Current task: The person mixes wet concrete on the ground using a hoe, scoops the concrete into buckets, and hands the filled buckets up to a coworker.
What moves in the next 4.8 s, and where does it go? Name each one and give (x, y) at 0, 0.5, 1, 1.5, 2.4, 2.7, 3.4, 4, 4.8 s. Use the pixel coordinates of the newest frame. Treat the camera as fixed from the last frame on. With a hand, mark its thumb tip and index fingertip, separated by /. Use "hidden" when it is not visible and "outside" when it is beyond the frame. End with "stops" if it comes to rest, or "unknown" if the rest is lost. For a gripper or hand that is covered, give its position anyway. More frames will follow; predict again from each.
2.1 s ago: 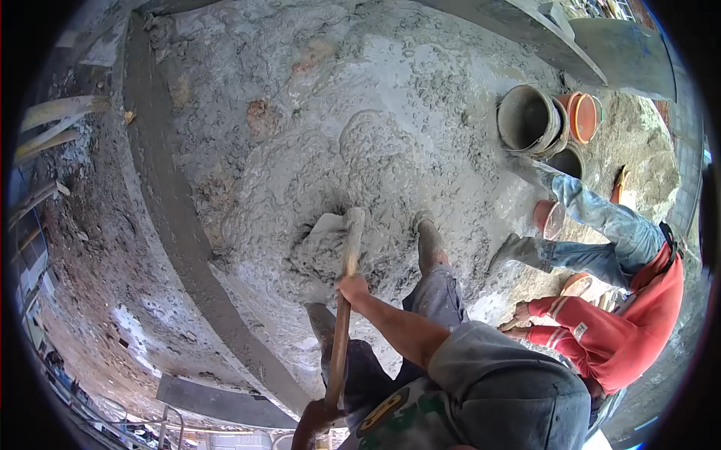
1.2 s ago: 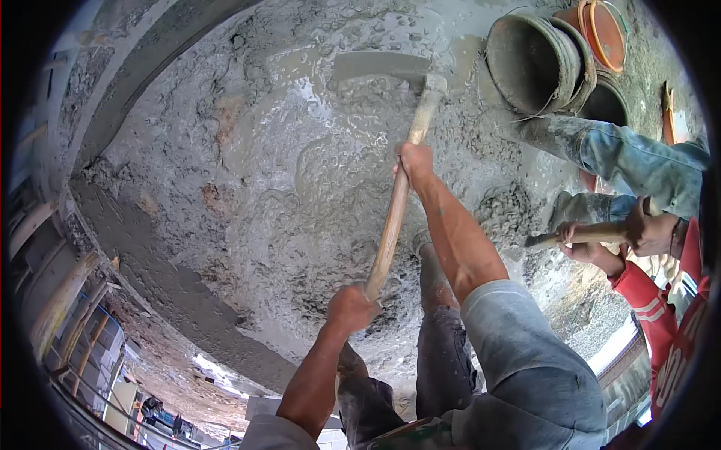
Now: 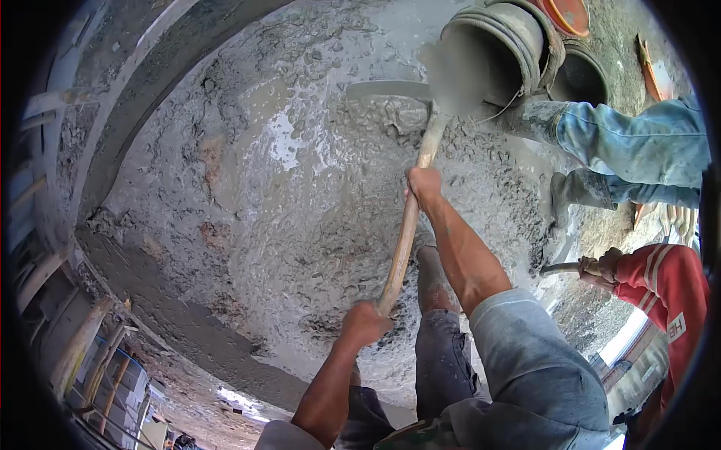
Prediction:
wooden-handled hoe: (417, 186) (374, 342) (346, 135) (361, 286) (268, 326) (258, 394) (289, 433) outside (531, 283)
left hand: (386, 324)/(377, 316) outside/(334, 446) (348, 253)/(339, 247) (358, 414)/(351, 418) (306, 405)/(303, 402) (270, 436)/(263, 437) outside outside outside
right hand: (412, 174)/(412, 178) (357, 357)/(361, 353) (331, 100)/(333, 104) (355, 294)/(362, 295) (329, 353)/(338, 340) (465, 396)/(471, 387) outside outside (537, 294)/(531, 288)

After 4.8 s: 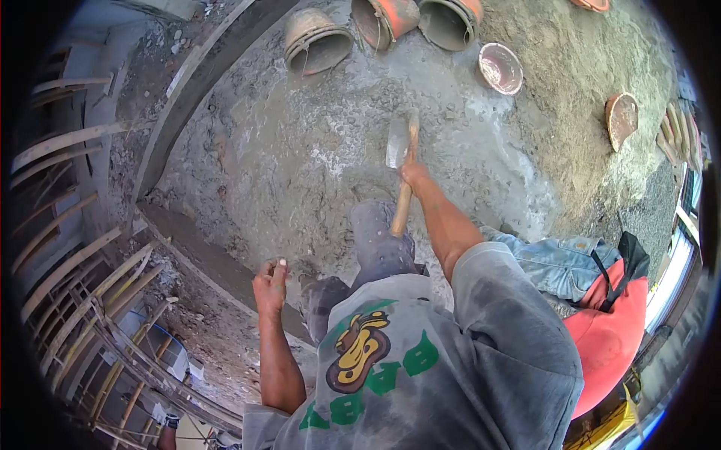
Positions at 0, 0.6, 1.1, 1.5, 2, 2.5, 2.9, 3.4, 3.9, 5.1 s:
wooden-handled hoe: (408, 171) (436, 146) stops
cement-coated grey bucket: (318, 47) (318, 47) (318, 47) (318, 47) (318, 47) (305, 145) (306, 175) (290, 208) (259, 90) (294, 225)
left hand: (283, 261)/(284, 264) (273, 299)/(278, 298) (295, 345)/(299, 343) (276, 284)/(280, 283) (290, 120)/(277, 116) (272, 166)/(281, 173) (264, 218)/(277, 220) (254, 221)/(270, 225) (249, 161)/(262, 162) (258, 266)/(261, 264)
right hand: (401, 172)/(404, 173) (426, 181)/(430, 171) (385, 230)/(388, 221) (361, 137)/(366, 137) (295, 75)/(296, 78) (314, 132)/(323, 111) (299, 181)/(309, 182) (282, 202)/(286, 204) (251, 124)/(239, 108) (262, 247)/(270, 255)

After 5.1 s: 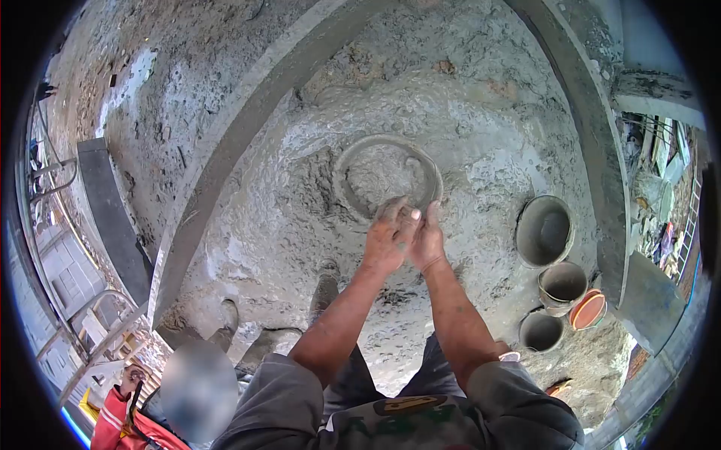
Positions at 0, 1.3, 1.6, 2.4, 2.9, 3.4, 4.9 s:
cement-coated grey bucket: (545, 231) (545, 231) (545, 231) (545, 231) (548, 233) (536, 222) (331, 186)
left hand: (414, 213)/(401, 200) (133, 329)/(143, 325) (144, 340)/(152, 336) (466, 222)/(458, 200) (566, 219)/(569, 211) (580, 264)/(573, 265) (290, 265)/(292, 282)

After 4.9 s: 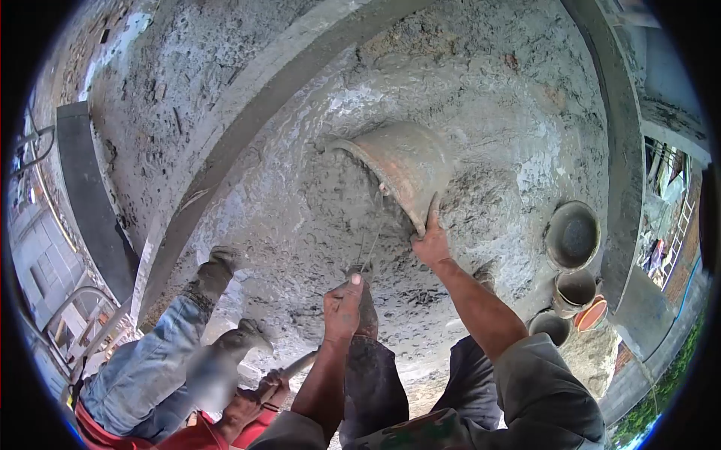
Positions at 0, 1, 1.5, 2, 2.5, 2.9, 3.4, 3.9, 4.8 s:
cement-coated grey bucket: (394, 171) (371, 373) hidden hidden hidden hidden hidden hidden hidden
cement-coated grey bucket: (572, 234) (572, 234) (572, 234) (572, 234) (572, 234) (572, 234) (573, 237) (585, 219) (419, 228)
left hand: (364, 279)/(363, 300) (96, 363)/(115, 348) unknown
right hand: (419, 231)/(439, 198) (473, 225)/(462, 232) unknown

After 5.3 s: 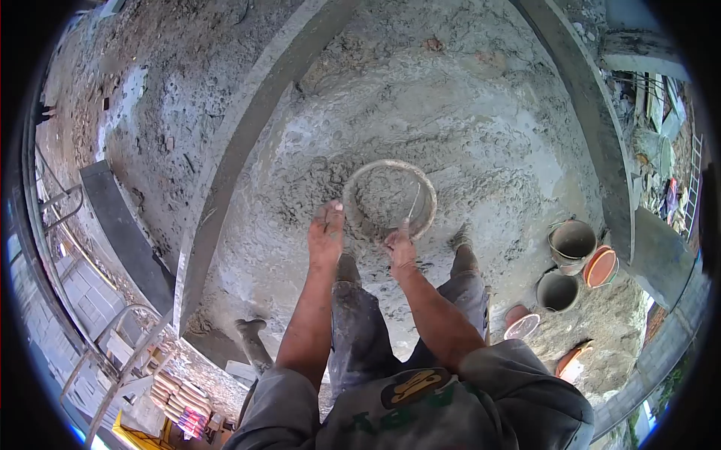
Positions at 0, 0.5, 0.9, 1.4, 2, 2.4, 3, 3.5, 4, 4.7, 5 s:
cement-coated grey bucket: (390, 200) (354, 211) hidden hidden hidden hidden hidden hidden hidden hidden hidden
orange bucket with yellow-green wire handle: (571, 244) (571, 244) (571, 244) (571, 244) (571, 244) (571, 244) (571, 245) (556, 237) (555, 209) (432, 293) outside
cement-stained orange bucket: hidden hidden hidden hidden hidden hidden hidden hidden hidden (396, 256) (396, 274)
left hand: (339, 208)/(340, 206) (183, 278)/(191, 278) (143, 281)/(154, 277) (183, 322)/(191, 317) (203, 270)/(209, 266) (407, 202)/(390, 184) (475, 239)/(467, 239) (537, 250)/(525, 247) (418, 364)/(413, 355) (340, 422)/(345, 415) (351, 419)/(352, 396)
right hand: (406, 218)/(387, 233) (360, 211)/(353, 215) unknown

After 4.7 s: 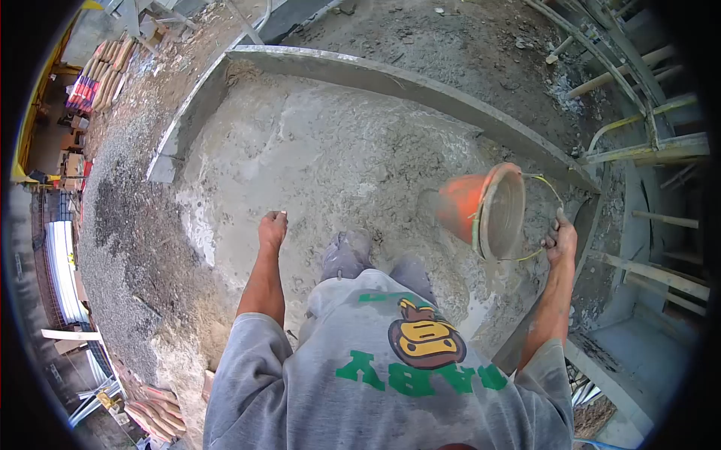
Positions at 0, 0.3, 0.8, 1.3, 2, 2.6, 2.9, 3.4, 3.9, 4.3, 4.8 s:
orange bucket with yellow-green wire handle: (490, 211) (505, 211) (547, 233) (578, 249) (425, 181) (254, 156) (244, 189) (299, 181) (394, 159) (410, 139) (565, 55)
cement-stained orange bucket: (453, 206) (443, 210) (425, 217) (406, 225) stops
left hand: (284, 211)/(287, 216) (379, 200)/(377, 200) (480, 193)/(485, 194) (503, 217)/(495, 216) (376, 188)/(388, 193) (237, 195)/(256, 198) (223, 225)/(239, 227) (273, 183)/(276, 189) (370, 160)/(367, 166) (320, 190)/(319, 195) (327, 131)/(328, 133)
right hand: (557, 207)/(554, 224) (541, 184)/(536, 209) (610, 223)/(604, 250) (675, 254)/(667, 274) (488, 175)/(499, 203) (219, 181)/(226, 179) (231, 185)/(239, 187) (338, 170)/(343, 180) (441, 153)/(445, 163) (433, 122)/(438, 129) unknown

